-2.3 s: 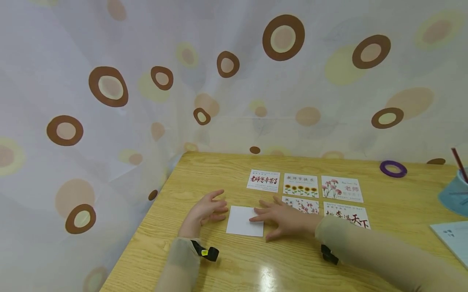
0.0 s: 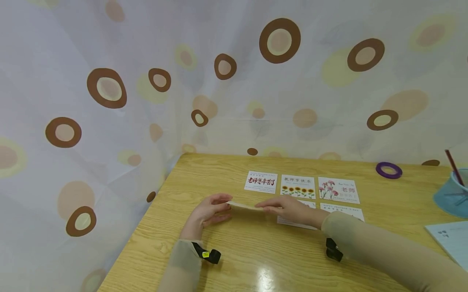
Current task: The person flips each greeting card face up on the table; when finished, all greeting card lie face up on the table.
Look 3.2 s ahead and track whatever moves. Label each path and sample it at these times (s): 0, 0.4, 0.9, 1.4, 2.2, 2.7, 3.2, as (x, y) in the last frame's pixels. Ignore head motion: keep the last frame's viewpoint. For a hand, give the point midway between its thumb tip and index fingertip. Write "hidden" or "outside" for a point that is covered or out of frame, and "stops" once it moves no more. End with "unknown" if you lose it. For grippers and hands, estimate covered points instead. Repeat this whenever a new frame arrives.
white greeting card with red calligraphy: (245, 207) (249, 204) (251, 205) (254, 204) stops
left hand: (237, 199) (238, 199) (241, 198) (244, 198) stops
right hand: (263, 205) (266, 198) (270, 195) (274, 192) stops

